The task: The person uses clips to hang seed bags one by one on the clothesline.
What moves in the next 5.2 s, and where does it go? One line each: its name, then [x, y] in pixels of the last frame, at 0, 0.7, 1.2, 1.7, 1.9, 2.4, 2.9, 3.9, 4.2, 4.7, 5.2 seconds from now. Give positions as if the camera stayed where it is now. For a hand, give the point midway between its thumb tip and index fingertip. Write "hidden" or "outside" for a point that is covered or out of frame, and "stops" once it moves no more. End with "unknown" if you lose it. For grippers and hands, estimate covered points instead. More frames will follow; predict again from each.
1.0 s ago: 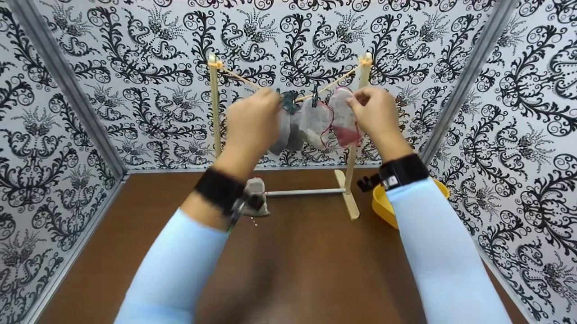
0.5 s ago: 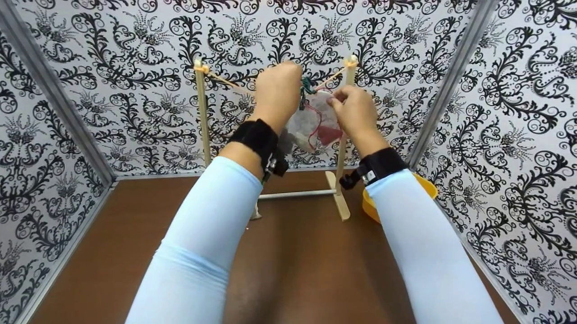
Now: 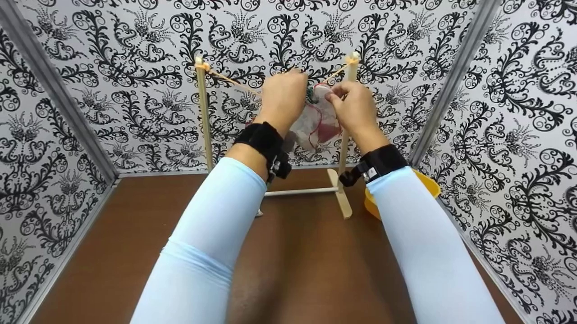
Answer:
dark green clip: hidden hidden hidden hidden hidden hidden [362, 182] [250, 205] [247, 205] [231, 197] [226, 195]
left hand: [298, 89] [300, 100] [223, 177] [205, 217] [207, 219] [207, 219] [207, 218] [248, 209] [242, 207] [226, 202] [221, 198]
right hand: [329, 98] [330, 110] [366, 121] [409, 194] [413, 206] [401, 213] [362, 179] [257, 204] [258, 202] [253, 205] [254, 199]

